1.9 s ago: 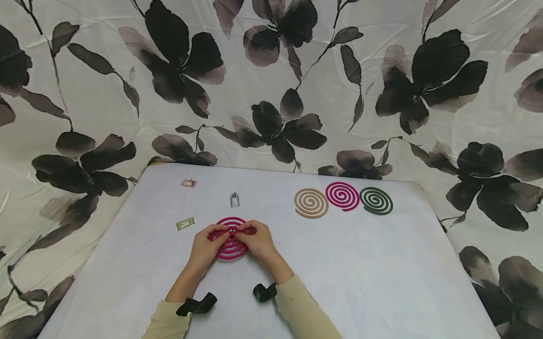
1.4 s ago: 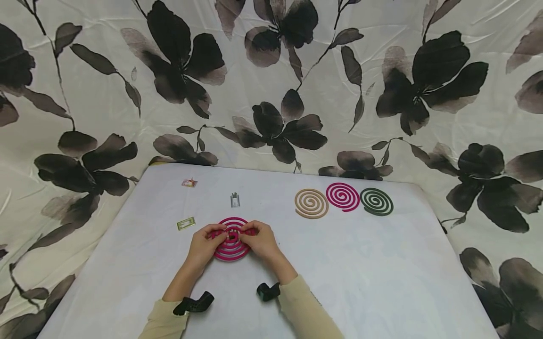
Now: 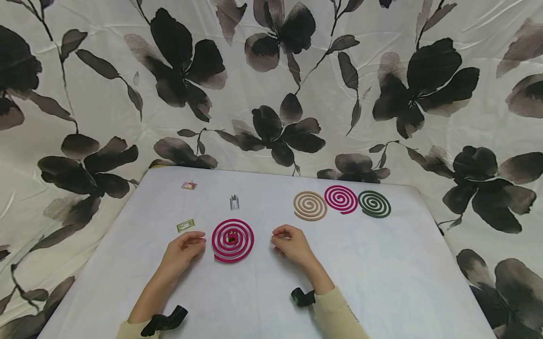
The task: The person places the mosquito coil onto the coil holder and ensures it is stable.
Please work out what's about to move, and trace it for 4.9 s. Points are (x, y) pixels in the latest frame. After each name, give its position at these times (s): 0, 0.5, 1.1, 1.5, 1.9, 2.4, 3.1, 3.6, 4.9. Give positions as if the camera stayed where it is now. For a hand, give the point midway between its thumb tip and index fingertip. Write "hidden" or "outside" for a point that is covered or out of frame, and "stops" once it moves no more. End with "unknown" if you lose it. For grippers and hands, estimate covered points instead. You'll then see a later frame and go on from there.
left hand: (198, 238) (212, 235) (238, 219) (258, 210) (271, 202) (281, 197) (284, 196) (283, 196) (288, 198)
right hand: (264, 236) (274, 231) (289, 213) (296, 204) (302, 198) (312, 196) (316, 198) (317, 201) (315, 203)

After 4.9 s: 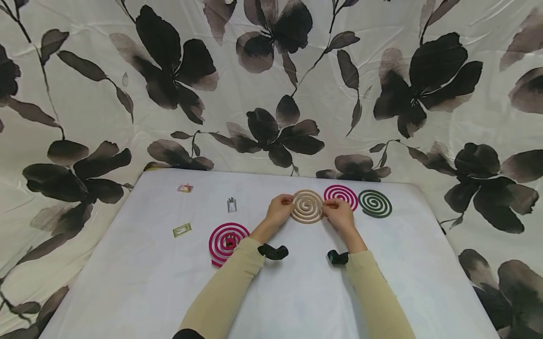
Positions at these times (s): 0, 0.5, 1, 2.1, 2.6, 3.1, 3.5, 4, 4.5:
tan mosquito coil: (307, 206) (306, 207) (306, 213) (290, 229) (279, 231) (270, 238) (264, 241) (256, 242) (240, 240)
left hand: (286, 201) (287, 200) (291, 205) (275, 220) (264, 222) (256, 228) (250, 231) (241, 231) (227, 228)
right hand: (314, 204) (308, 203) (308, 208) (292, 221) (281, 223) (273, 230) (267, 232) (259, 233) (241, 229)

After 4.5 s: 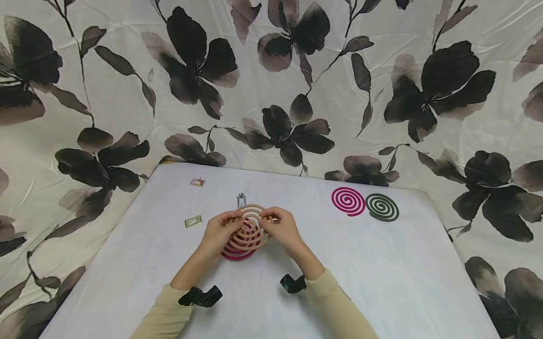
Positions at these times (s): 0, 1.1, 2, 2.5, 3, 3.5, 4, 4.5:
tan mosquito coil: (250, 227) (227, 224) (215, 224) (210, 224) (207, 223) (203, 223) (199, 220) (196, 206)
left hand: (237, 217) (213, 215) (204, 216) (200, 216) (196, 216) (192, 216) (188, 214) (183, 205)
right hand: (252, 217) (227, 213) (212, 215) (207, 215) (204, 214) (199, 215) (195, 211) (191, 199)

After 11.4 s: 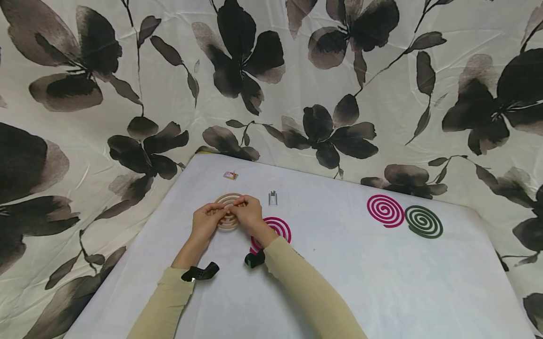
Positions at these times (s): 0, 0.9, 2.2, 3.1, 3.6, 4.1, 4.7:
right hand: (225, 205) (225, 207) (226, 208) (231, 205) (239, 198) (251, 193) (277, 189)

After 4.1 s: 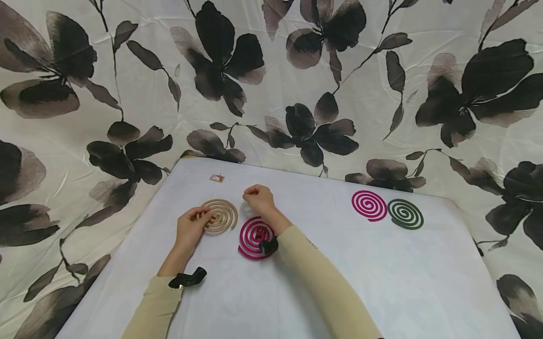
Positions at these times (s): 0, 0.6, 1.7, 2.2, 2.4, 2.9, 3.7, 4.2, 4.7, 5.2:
left hand: (206, 209) (198, 206) (217, 185) (246, 179) (260, 179) (294, 178) (326, 176) (337, 177) (341, 187) (339, 191)
right hand: (237, 194) (262, 189) (314, 191) (336, 191) (345, 192) (365, 191) (379, 189) (381, 190) (379, 193) (378, 196)

